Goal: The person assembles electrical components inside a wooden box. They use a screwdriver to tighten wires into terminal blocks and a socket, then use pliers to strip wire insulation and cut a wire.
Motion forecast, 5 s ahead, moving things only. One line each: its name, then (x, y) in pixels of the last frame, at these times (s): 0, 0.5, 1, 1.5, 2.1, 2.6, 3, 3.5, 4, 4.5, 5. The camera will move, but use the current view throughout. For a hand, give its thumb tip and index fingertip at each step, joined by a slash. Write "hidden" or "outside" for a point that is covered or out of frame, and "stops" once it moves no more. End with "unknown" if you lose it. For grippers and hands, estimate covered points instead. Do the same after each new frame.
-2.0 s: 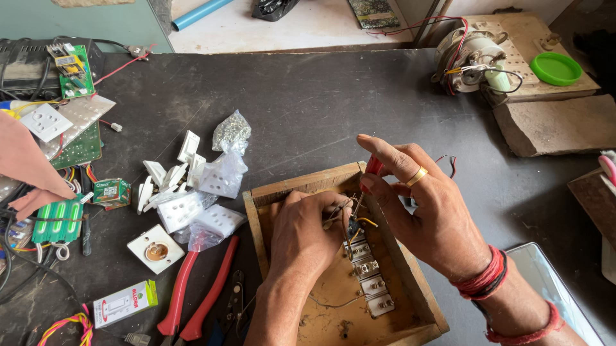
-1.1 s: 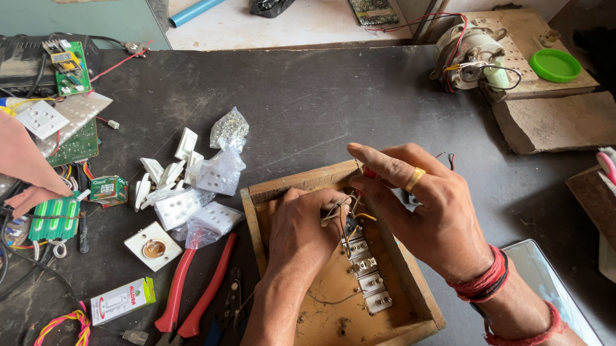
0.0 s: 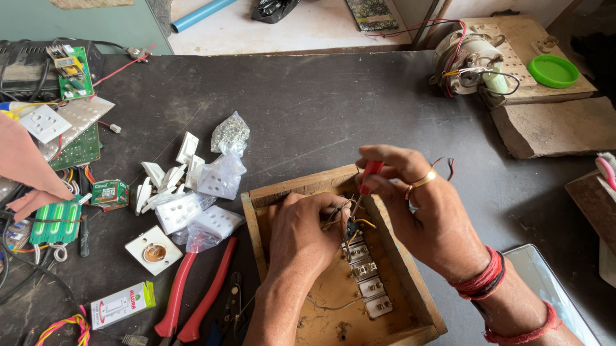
red-handled screwdriver: (367, 183) (367, 183) (362, 183) (375, 180) (379, 183) (381, 185) (384, 183) (398, 175) (385, 219) stops
short yellow wire piece: (364, 222) (364, 222) (364, 222) (364, 222) (364, 222) (364, 222) (364, 222) (364, 222) (346, 235) stops
left hand: (351, 214)/(345, 201) (350, 215)/(344, 204) (348, 214)/(348, 205) (353, 214)/(347, 202) (349, 216)/(348, 213) (356, 217)/(350, 206) (355, 214)/(350, 204) (354, 214)/(349, 205) (341, 222)/(347, 196) (341, 225)/(345, 197) (348, 216)/(345, 201)
right hand: (374, 187)/(366, 156) (371, 187)/(365, 154) (370, 183)/(357, 148) (362, 184)/(373, 148) (350, 200)/(333, 160) (386, 183)/(377, 150) (379, 188)/(383, 151) (399, 172)/(396, 143) (358, 223)/(366, 212) (360, 220)/(366, 215) (358, 225)/(362, 213)

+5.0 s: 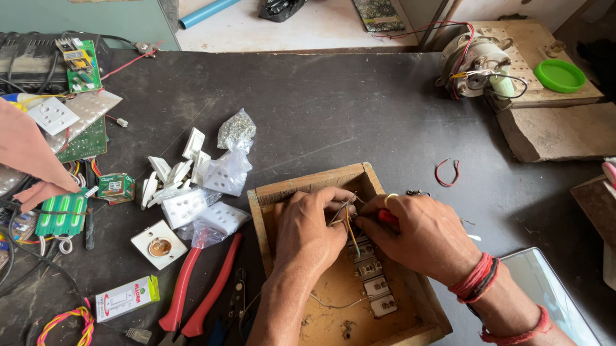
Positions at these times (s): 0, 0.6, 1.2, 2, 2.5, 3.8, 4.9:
red-handled screwdriver: (387, 217) (388, 219) (431, 195) (402, 188) (394, 194) (395, 200) (388, 210)
bunch of thin white and brown wires: (342, 210) (331, 201) (323, 197) (329, 229) (333, 227) (333, 223) (334, 221)
left hand: (351, 216)/(349, 201) (338, 199)/(336, 186) (331, 192)/(330, 184) (354, 245)/(347, 235) (353, 242)/(349, 235) (351, 238)/(349, 236) (350, 234)/(350, 231)
right hand: (362, 226)/(365, 213) (365, 224)/(364, 209) (406, 218)/(415, 211) (413, 176)/(404, 155) (378, 204)/(391, 171) (377, 211)/(389, 168) (394, 210)/(389, 169)

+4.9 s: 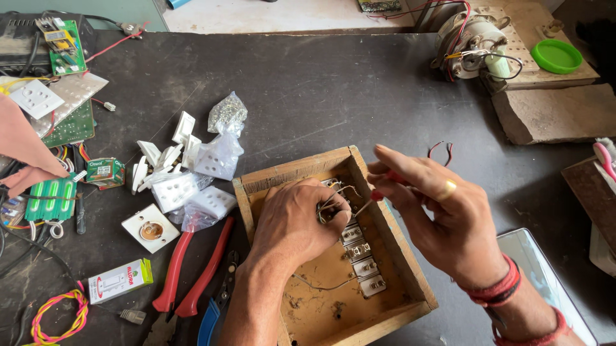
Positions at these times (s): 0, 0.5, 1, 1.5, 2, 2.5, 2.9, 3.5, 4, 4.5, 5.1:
red-handled screwdriver: (379, 192) (395, 198) (392, 204) (385, 200) (385, 197) (374, 198) (376, 187) (377, 176) stops
bunch of thin white and brown wires: (327, 206) (328, 205) (329, 203) (328, 202) (328, 201) (327, 198) (327, 199) (332, 191) stops
left hand: (343, 218)/(343, 215) (343, 214)/(343, 210) (339, 214)/(340, 212) (338, 212)/(341, 214) (342, 208)/(342, 205) (343, 216)/(345, 210) (340, 208)/(340, 202) (334, 212)/(338, 186) (336, 210)/(340, 187) (339, 212)/(335, 188) (344, 213)/(340, 182)
right hand: (386, 193)/(381, 151) (384, 202)/(401, 168) (397, 210)/(398, 171) (397, 215)/(395, 169) (391, 192)/(393, 155) (390, 195)/(384, 167) (396, 185)/(385, 163) (363, 215)/(360, 205) stops

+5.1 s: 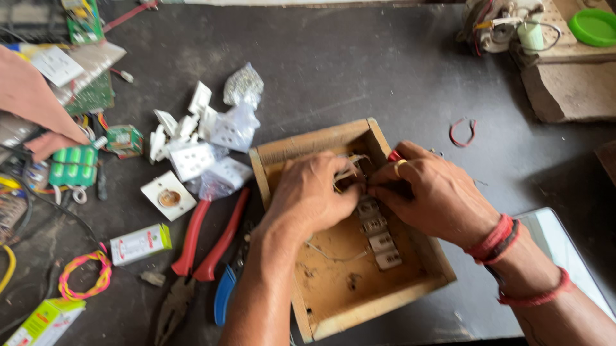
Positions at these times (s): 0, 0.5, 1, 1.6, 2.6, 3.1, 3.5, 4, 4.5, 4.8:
red-handled screwdriver: (394, 157) (396, 158) (392, 160) (394, 159) (418, 163) (505, 144) (388, 166) (392, 153) (477, 158) (415, 149)
bunch of thin white and brown wires: (346, 173) (346, 173) (347, 173) (347, 171) (343, 168) (289, 202) (292, 212) (290, 201) (291, 199) (295, 192)
short yellow wire piece: hidden hidden hidden hidden (366, 138) (452, 175) stops
left hand: (359, 191)/(355, 160) (355, 197)/(353, 179) (355, 193)/(355, 175) (353, 192)/(353, 174) (369, 172)/(375, 162) (319, 155)/(317, 159) (317, 146)/(306, 157) (280, 116)/(313, 156) (279, 171)/(293, 164) (283, 202)/(252, 163)
right hand: (381, 195)/(373, 183) (376, 197)/(370, 185) (377, 195)/(368, 184) (379, 198)/(368, 183) (395, 169)/(387, 178) (450, 154)/(452, 146) (366, 198)/(362, 187) (367, 189)/(372, 178) (437, 172)/(451, 169) (384, 188)/(384, 163)

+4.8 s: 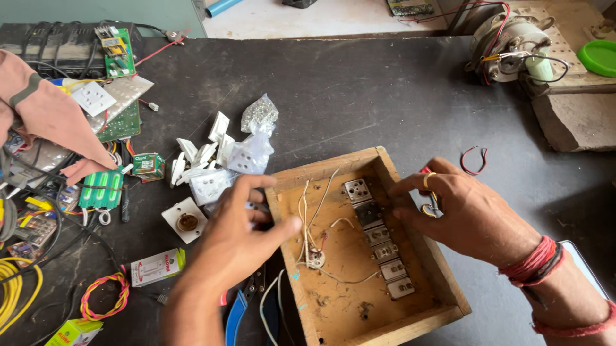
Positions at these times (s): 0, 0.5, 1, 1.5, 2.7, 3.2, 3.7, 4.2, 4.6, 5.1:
red-handled screwdriver: (426, 176) (377, 211) (391, 191) (412, 164) (388, 202) (385, 201) (383, 202) (368, 209) (372, 205) (370, 202)
wooden switch box: (366, 252) (384, 244) stops
bunch of thin white and brown wires: (307, 216) (339, 204) (342, 211) (325, 212) (331, 220) (330, 219) (330, 219) (329, 219) (329, 220) (334, 221)
left hand: (294, 226)/(265, 187) (350, 226)/(333, 218) (346, 237)/(341, 203) (334, 232)/(327, 210) (341, 242)/(328, 231) (341, 244)/(328, 228) (345, 244)/(330, 228) (346, 244)/(331, 229) (345, 243)/(334, 231) (351, 241)/(336, 229)
right hand: (395, 215)/(395, 190) (362, 249)/(356, 230) (364, 223)/(364, 213) (413, 173)/(405, 133) (372, 214)/(410, 180) (369, 210)/(409, 183) (368, 214)/(405, 179) (356, 220)/(366, 179) (367, 218)/(366, 176) (366, 217)/(366, 171)

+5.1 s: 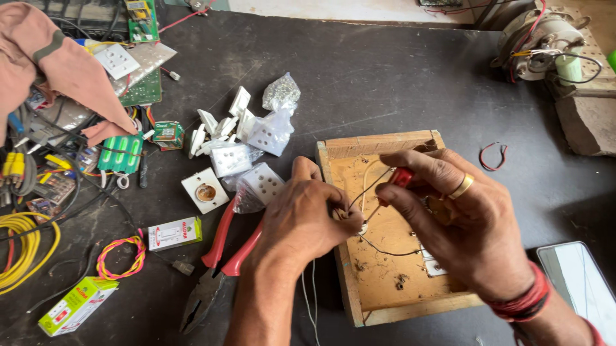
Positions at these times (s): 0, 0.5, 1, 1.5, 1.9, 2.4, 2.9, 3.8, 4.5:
red-handled screwdriver: (393, 186) (396, 185) (400, 191) (395, 188) (387, 199) hidden hidden (393, 219) (396, 218)
bunch of thin white and brown wires: (346, 207) (352, 201) (348, 199) (347, 197) (350, 195) (355, 195) (351, 194) (347, 191) (339, 208)
left hand: (363, 227)/(349, 214) (360, 223)/(355, 215) (362, 223)/(348, 213) (367, 220)/(355, 213) (366, 211)/(346, 207) (364, 210)/(350, 209) (361, 210)/(353, 202) (353, 211)/(339, 206) (339, 213)/(339, 214)
right hand: (386, 201)/(391, 155) (398, 200)/(391, 149) (409, 195)/(401, 146) (403, 195)/(393, 147) (399, 198)/(387, 152) (406, 177)/(381, 179) (424, 176)/(413, 191) (361, 232)/(364, 213) (364, 233)/(364, 213)

